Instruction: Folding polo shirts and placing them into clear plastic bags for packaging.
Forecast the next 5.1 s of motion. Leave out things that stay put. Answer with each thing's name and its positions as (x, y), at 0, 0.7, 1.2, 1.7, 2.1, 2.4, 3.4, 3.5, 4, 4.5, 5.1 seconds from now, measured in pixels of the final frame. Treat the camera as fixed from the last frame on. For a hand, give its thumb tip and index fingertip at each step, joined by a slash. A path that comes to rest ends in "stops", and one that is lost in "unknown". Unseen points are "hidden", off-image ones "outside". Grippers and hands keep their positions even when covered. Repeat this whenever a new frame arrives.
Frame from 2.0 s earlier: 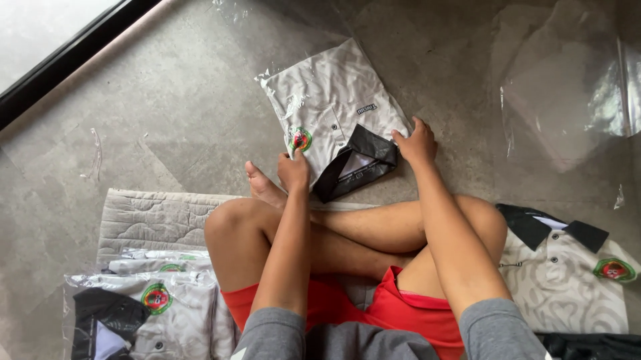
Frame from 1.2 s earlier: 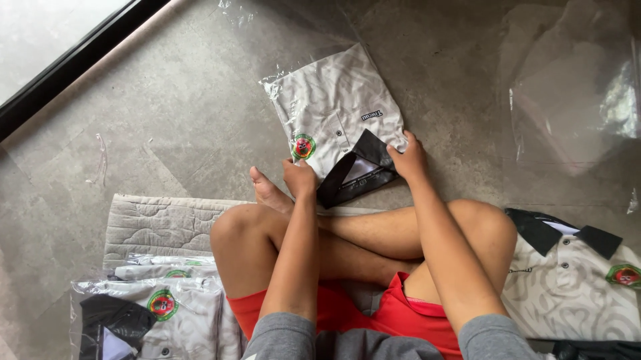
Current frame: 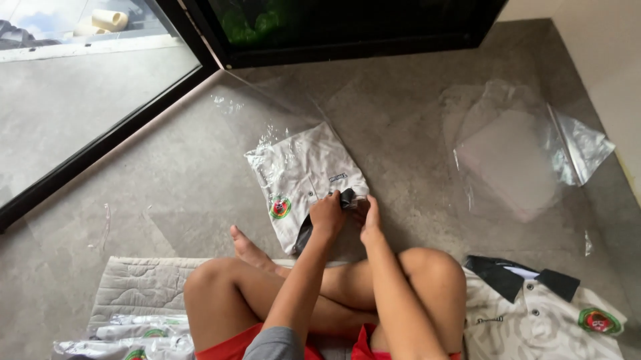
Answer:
folded white polo shirt with black collar: (309, 183) (311, 178) (308, 174) (306, 173) (303, 170) (304, 169) (301, 165) (298, 165) (298, 168) (294, 160) (287, 152)
clear plastic bag: (287, 146) (287, 146) (287, 146) (287, 146) (287, 146) (280, 138) (280, 138) (279, 138) (279, 141) (274, 138) (268, 135)
left hand: (346, 208)/(336, 201) (347, 198)/(343, 189) (351, 170)/(334, 161) (351, 171)/(334, 159) (328, 166)/(315, 155) (266, 194)/(260, 198) (268, 198)/(269, 197) (267, 196)/(260, 194) (266, 194)/(264, 194) stops
right hand: (368, 192)/(359, 200) (361, 184)/(354, 190) (381, 199)/(368, 202) (405, 216)/(386, 214) (369, 183)/(350, 181) (372, 185)/(351, 178) (317, 200)/(336, 202) (332, 195)/(358, 192) (291, 214)/(291, 193) (286, 204)/(286, 184) (282, 196)/(280, 176)

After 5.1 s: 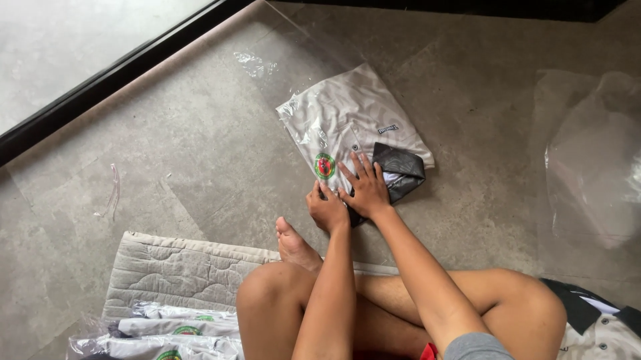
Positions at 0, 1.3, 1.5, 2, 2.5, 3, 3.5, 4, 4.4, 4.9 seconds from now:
folded white polo shirt with black collar: (355, 137) (340, 105) (338, 111) (354, 130) (378, 174) (377, 189) (387, 180) (387, 180) (382, 163) (379, 147)
clear plastic bag: (327, 106) (322, 84) (321, 91) (342, 106) (375, 146) (376, 160) (382, 152) (382, 152) (377, 138) (374, 125)
left hand: (323, 185)/(319, 181) (396, 155)/(384, 131) (314, 139)/(299, 137) (323, 175)/(315, 181) (333, 200)/(323, 198) (345, 213)/(333, 207) (349, 211)/(328, 199) (377, 221)/(384, 200) (375, 213)/(384, 195) (373, 208)/(381, 190)
right hand: (339, 190)/(339, 165) (382, 144)/(374, 119) (413, 130)/(414, 135) (430, 152)/(432, 149) (437, 203)/(441, 199) (425, 219)/(439, 210) (420, 224)/(421, 211) (376, 257)/(384, 223) (369, 239)/(378, 216) (373, 226)/(379, 199)

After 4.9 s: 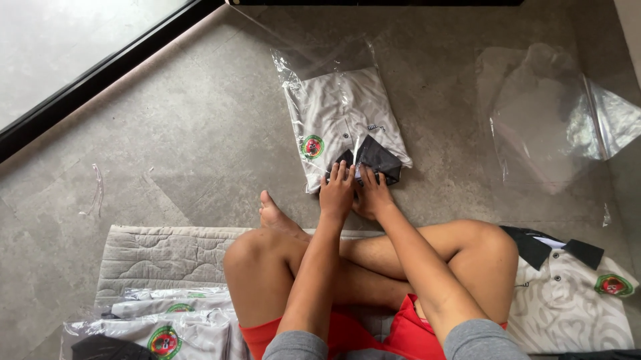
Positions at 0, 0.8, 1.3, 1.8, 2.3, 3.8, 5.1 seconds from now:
folded white polo shirt with black collar: (348, 130) (344, 120) (341, 113) (341, 103) (335, 86) (357, 134) (363, 144)
clear plastic bag: (342, 112) (339, 105) (337, 103) (338, 96) (334, 87) (355, 138) (359, 147)
left hand: (348, 183)/(354, 166) (306, 169)/(298, 168) (310, 172)/(309, 172) (311, 170)/(308, 167) (310, 168)/(308, 162) (320, 186)/(308, 191) (340, 194)/(333, 182)
right hand: (352, 202)/(354, 178) (343, 181)/(347, 154) (338, 175)/(339, 148) (336, 162)/(336, 135) (331, 145)/(330, 118) (410, 181)/(419, 176) (401, 184)/(409, 176)

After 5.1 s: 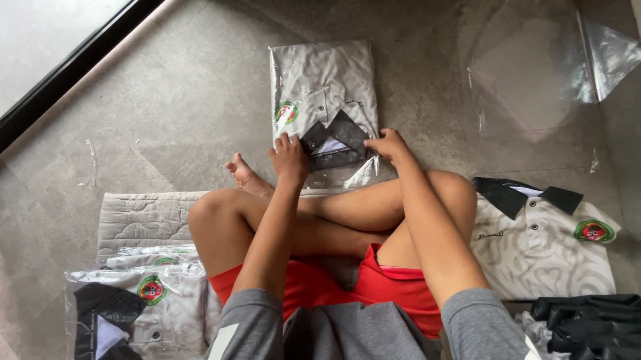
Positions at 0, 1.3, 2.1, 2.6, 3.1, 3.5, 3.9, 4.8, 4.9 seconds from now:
folded white polo shirt with black collar: (324, 104) (350, 89) (329, 96) (326, 88) (329, 90) (326, 88) (329, 96) stops
clear plastic bag: (324, 110) (350, 89) (329, 99) (326, 92) (329, 93) (326, 89) (329, 97) stops
left hand: (304, 153)/(296, 143) (338, 93)/(338, 97) (290, 138)/(283, 147) (289, 150)/(289, 146) (293, 149)/(292, 147) (285, 136)/(286, 138) (286, 145)/(288, 148) stops
right hand: (368, 143)/(379, 136) (391, 110)/(387, 123) (380, 132)/(389, 131) (394, 140)/(389, 135) (388, 154)/(384, 151) (381, 134)/(382, 136) (392, 132)/(393, 133) (385, 142)/(384, 140) (387, 139)/(387, 140)

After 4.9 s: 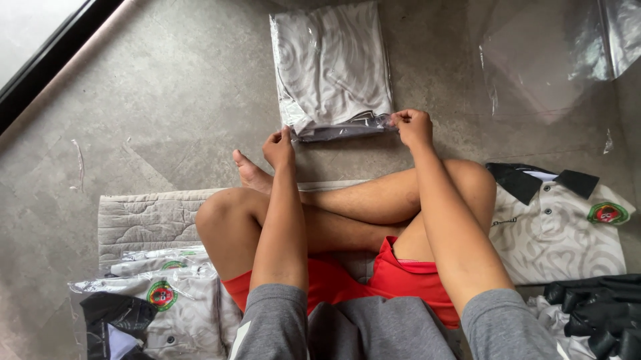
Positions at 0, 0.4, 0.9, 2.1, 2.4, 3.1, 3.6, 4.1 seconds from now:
left hand: (286, 129)/(286, 133) (297, 126)/(294, 130) (291, 131)/(288, 136) (331, 142)/(327, 135) (319, 142)/(312, 137) (317, 138)/(304, 136) (308, 137)/(300, 137) (327, 140)/(328, 130)
right hand: (393, 116)/(393, 118) (407, 107)/(407, 112) (403, 115)/(403, 119) (364, 132)/(372, 125) (372, 129)/(378, 122) (390, 121)/(394, 117) (394, 120)/(402, 115) (394, 117)/(403, 109)

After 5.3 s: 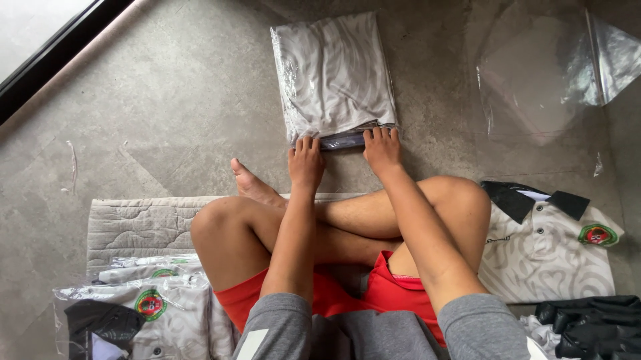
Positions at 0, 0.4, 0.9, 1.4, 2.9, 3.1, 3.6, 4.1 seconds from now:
folded white polo shirt with black collar: (335, 81) (333, 82) (337, 88) (343, 107) (365, 146) (371, 149) (339, 118) (337, 108)
clear plastic bag: (335, 81) (333, 82) (337, 88) (343, 108) (366, 148) (372, 150) (338, 116) (335, 107)
left hand: (316, 155)/(315, 145) (320, 157)/(315, 147) (319, 151)/(314, 148) (317, 148)/(310, 144) (305, 140)/(299, 151) (312, 114)/(306, 128) (286, 80)/(260, 71) (296, 123)/(271, 125)
right hand: (368, 146)/(369, 133) (366, 134)/(367, 134) (368, 147)/(372, 144) (384, 152)/(384, 144) (412, 135)/(426, 149) (425, 118)/(445, 141) (391, 77)/(411, 64) (384, 119)/(399, 113)

